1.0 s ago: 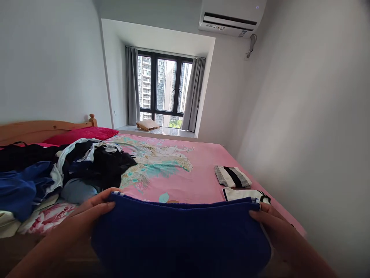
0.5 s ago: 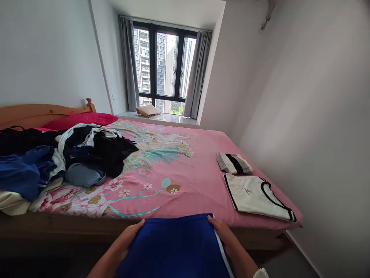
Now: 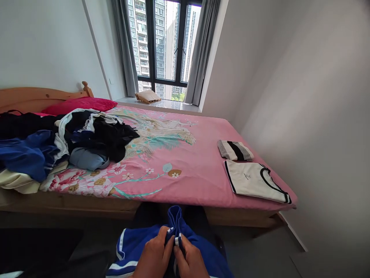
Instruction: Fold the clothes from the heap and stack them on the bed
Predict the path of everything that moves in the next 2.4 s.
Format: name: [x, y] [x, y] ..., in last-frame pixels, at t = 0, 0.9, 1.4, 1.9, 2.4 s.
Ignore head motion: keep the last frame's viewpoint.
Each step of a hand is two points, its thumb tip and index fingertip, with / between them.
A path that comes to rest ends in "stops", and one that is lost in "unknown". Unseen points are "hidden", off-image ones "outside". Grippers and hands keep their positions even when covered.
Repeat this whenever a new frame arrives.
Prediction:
blue shorts with white trim: [168, 247] [166, 248] [164, 245] [166, 245] [159, 252]
left hand: [171, 236]/[173, 238] [166, 258]/[177, 241] [166, 263]/[178, 243] [166, 261]/[177, 243] [191, 267]/[194, 277]
right hand: [173, 242]/[168, 237] [192, 229]/[185, 234] [190, 234]/[190, 213] [199, 239]/[191, 243] [187, 230]/[185, 249]

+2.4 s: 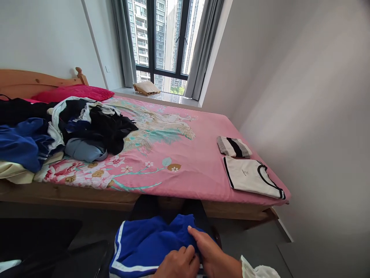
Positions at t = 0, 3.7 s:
blue shorts with white trim: [159, 243] [170, 144]
left hand: [191, 257]/[193, 266] [136, 132]/[136, 133]
right hand: [187, 223]/[184, 240] [231, 127]/[223, 120]

